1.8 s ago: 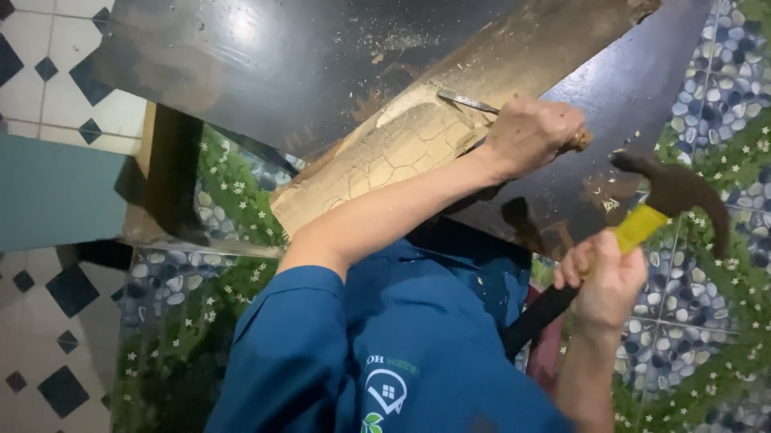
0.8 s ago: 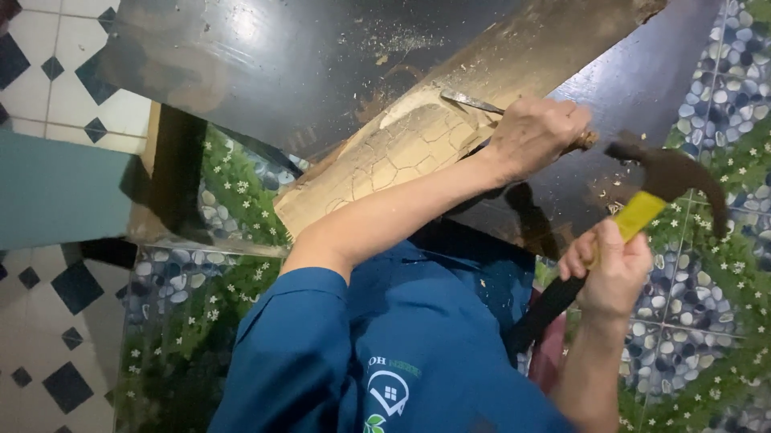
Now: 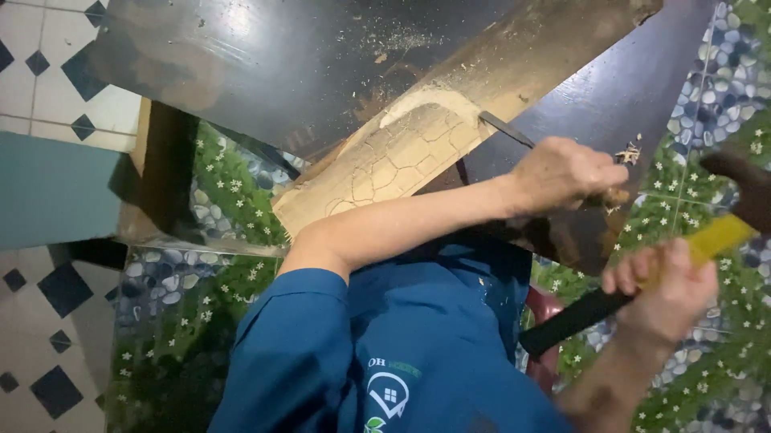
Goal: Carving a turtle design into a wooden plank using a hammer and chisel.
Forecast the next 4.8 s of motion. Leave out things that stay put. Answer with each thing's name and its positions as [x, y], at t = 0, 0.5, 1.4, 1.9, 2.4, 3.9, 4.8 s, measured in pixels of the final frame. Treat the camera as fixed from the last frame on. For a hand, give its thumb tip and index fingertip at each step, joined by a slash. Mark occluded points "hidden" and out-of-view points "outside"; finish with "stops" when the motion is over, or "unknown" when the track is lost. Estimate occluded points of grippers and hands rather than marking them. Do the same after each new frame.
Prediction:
wooden plank with turtle drawing: [472, 90] [472, 90] [472, 90] [472, 90] [472, 90] [477, 88] [518, 69]
chisel with wooden handle: [549, 156] [514, 115] [545, 140] [508, 115] [522, 157] [276, 197] [330, 184]
claw hammer with yellow and black handle: [666, 267] [646, 269] [640, 265] [639, 272] [625, 275] [561, 267] [552, 265]
left hand: [627, 186]/[600, 183] [602, 125]/[570, 122] [626, 154]/[594, 157] [572, 132]/[549, 137] [576, 192]/[558, 194] [312, 198]/[282, 213] [368, 186]/[351, 164]
right hand: [680, 236]/[663, 251] [644, 242]/[639, 259] [641, 241]/[639, 256] [650, 245]/[638, 253] [641, 238]/[625, 253] [554, 247]/[556, 255] [542, 245]/[538, 239]

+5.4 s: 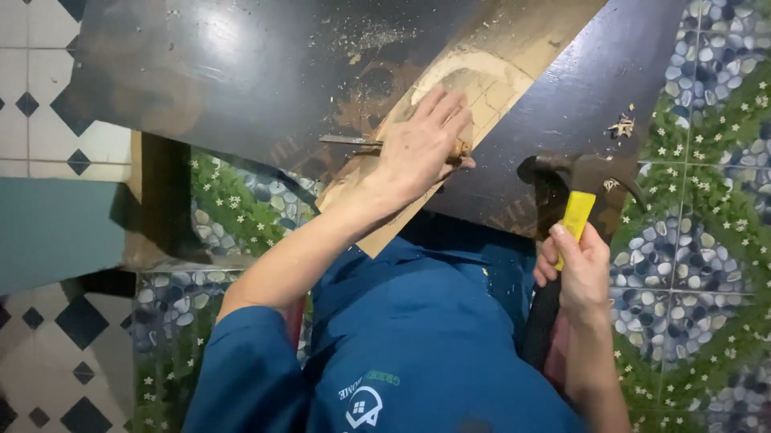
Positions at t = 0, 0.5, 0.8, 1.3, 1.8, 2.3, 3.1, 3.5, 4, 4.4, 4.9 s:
wooden plank with turtle drawing: [499, 60] [489, 58] [488, 57] [491, 57] [491, 52] [493, 53] [478, 46] [480, 47] [497, 49] [506, 44] [511, 95]
chisel with wooden handle: [392, 144] [381, 122] [385, 118] [391, 119] [356, 125] [344, 109] [316, 212] [298, 196] [444, 75] [466, 72] [471, 94]
claw hammer with yellow and black handle: [564, 247] [564, 241] [565, 239] [565, 239] [564, 239] [563, 240] [563, 235] [562, 233] [561, 237] [573, 241] [606, 237]
left hand: [473, 167]/[465, 116] [468, 123]/[459, 77] [472, 129]/[460, 81] [457, 119]/[459, 91] [389, 126]/[376, 119] [434, 101]/[423, 56] [352, 210]/[330, 172] [333, 195]/[322, 171] [538, 79]/outside [559, 48]/outside [560, 112]/[539, 45]
right hand: [558, 225]/[553, 227] [553, 224]/[551, 228] [553, 223]/[551, 227] [554, 222]/[547, 227] [555, 223]/[554, 226] [554, 222]/[553, 229] [551, 217]/[551, 223] [552, 218]/[548, 223] [551, 219]/[552, 226] [562, 222]/[566, 227] [598, 217]/[598, 223]

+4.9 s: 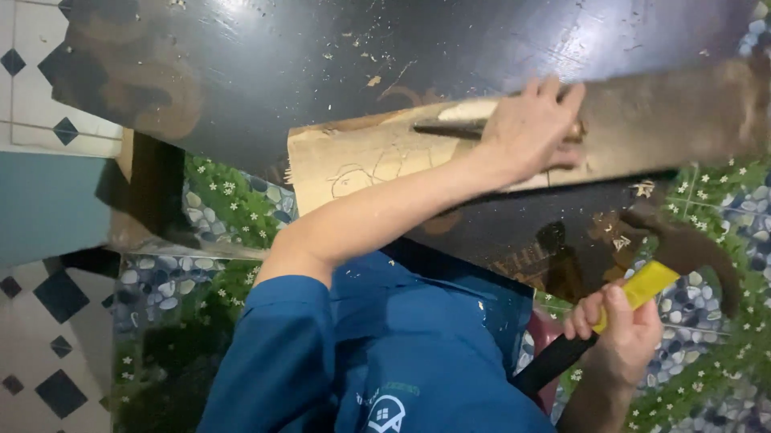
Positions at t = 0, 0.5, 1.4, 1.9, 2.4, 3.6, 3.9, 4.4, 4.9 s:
wooden plank with turtle drawing: [536, 137] [529, 169] stops
chisel with wooden handle: [494, 130] [360, 225] [346, 262] [340, 272] outside outside outside [404, 375] [341, 213]
claw hammer with yellow and black handle: [614, 308] [604, 305] [599, 302] [596, 304] [595, 304] [598, 311] [597, 309] [600, 305] [599, 301]
left hand: [584, 165]/[574, 92] [407, 218]/[434, 164] [383, 249]/[410, 207] [381, 254]/[397, 211] outside/[447, 431] outside outside [461, 417]/[448, 390] [420, 204]/[405, 200]
right hand: [610, 286]/[608, 292] [602, 282]/[597, 285] [597, 276]/[593, 288] [595, 274]/[591, 289] [596, 277]/[598, 288] [597, 283]/[597, 289] [596, 282]/[598, 295] [595, 279]/[596, 287] [594, 277]/[594, 283]

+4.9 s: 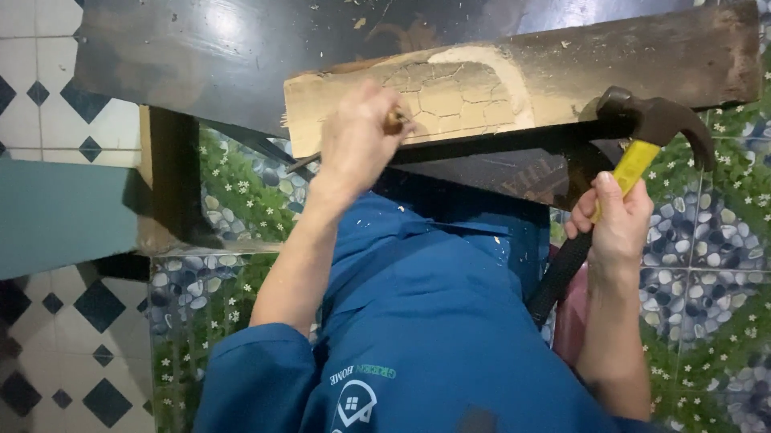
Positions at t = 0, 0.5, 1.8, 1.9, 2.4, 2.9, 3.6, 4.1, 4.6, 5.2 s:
wooden plank with turtle drawing: [522, 84] [522, 84] [516, 66] [510, 63] [517, 70] [463, 102] [464, 119] [465, 113] [451, 121] [435, 114]
chisel with wooden handle: [343, 146] [405, 134] [403, 139] [413, 142] [499, 196] [504, 216] [420, 27] [382, 39] [414, 56] [612, 136]
claw hammer with yellow and black handle: [612, 198] [612, 199] [601, 79] [601, 71] [593, 31] [517, 70] [705, 286] [679, 256] [698, 228] [724, 260]
left hand: [417, 126]/[402, 124] [422, 131]/[419, 143] [431, 169]/[403, 151] [440, 171]/[412, 153] [521, 220]/[497, 193] [524, 230]/[489, 229] [487, 70]/[495, 31] [462, 62]/[443, 56] [467, 56]/[471, 33] [651, 108]/[663, 134]
right hand: [602, 175]/[604, 183] [603, 174]/[606, 185] [588, 47]/[584, 55] [588, 39]/[584, 34] [561, 14]/[565, 2] [479, 66]/[473, 51] [696, 262]/[685, 252] [666, 239]/[678, 226] [687, 207]/[696, 190] [712, 236]/[692, 258]

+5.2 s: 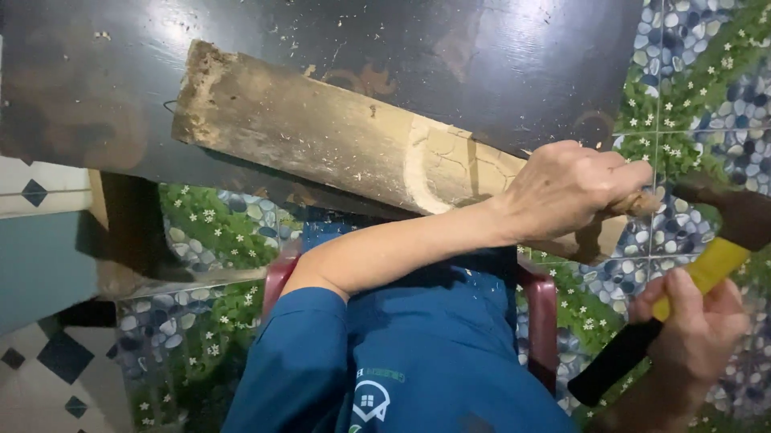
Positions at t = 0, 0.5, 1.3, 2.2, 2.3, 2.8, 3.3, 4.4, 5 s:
chisel with wooden handle: [572, 183] [555, 162] [552, 150] [554, 154] [558, 163] [554, 157] [554, 146] [560, 152] [568, 146]
claw hammer with yellow and black handle: [681, 295] [676, 290] [671, 286] [661, 278] [665, 283] [669, 281] [680, 291] [691, 290] [678, 283]
left hand: [607, 158]/[619, 183] [637, 183]/[607, 177] [626, 156]/[622, 146] [632, 177]/[621, 160] [642, 181]/[616, 171] [634, 172]/[615, 154] [638, 149]/[627, 135] [643, 143]/[616, 154] [650, 150]/[632, 143]
right hand: [669, 271]/[652, 293] [667, 261]/[642, 292] [665, 259]/[655, 277] [654, 254]/[646, 267] [657, 254]/[652, 275] [665, 251]/[653, 267] [713, 301]/[675, 280] [715, 265]/[685, 301] [682, 258]/[665, 285]

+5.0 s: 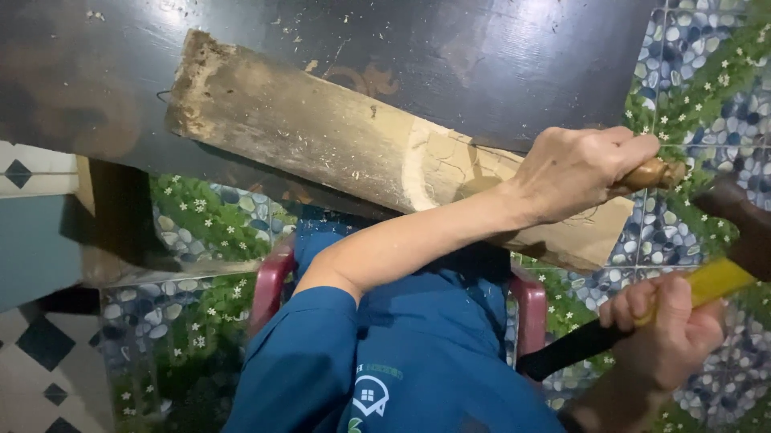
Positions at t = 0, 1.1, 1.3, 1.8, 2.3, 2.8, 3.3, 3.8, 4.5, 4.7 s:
chisel with wooden handle: [569, 159] [562, 167] [560, 166] [561, 162] [536, 145] [552, 163] [557, 165] [556, 154] stops
claw hammer with yellow and black handle: [669, 301] [682, 305] [655, 298] [693, 308] [634, 294] [669, 291] [672, 293] [683, 282] [662, 279] [658, 282]
left hand: [650, 169]/[632, 161] [647, 180]/[631, 175] [641, 167]/[623, 172] [625, 159]/[615, 170] [610, 156]/[595, 149] [632, 174]/[603, 184] [644, 180]/[618, 176] [625, 149]/[614, 158] [637, 159]/[612, 159] [602, 143]/[612, 161]
right hand: [673, 277]/[655, 303] [698, 281]/[672, 295] [667, 284]/[651, 309] [699, 279]/[675, 287] [642, 274]/[631, 285] [677, 263]/[655, 294] [679, 264]/[657, 299] [684, 256]/[663, 282] [669, 251]/[650, 280] [666, 255]/[649, 287]

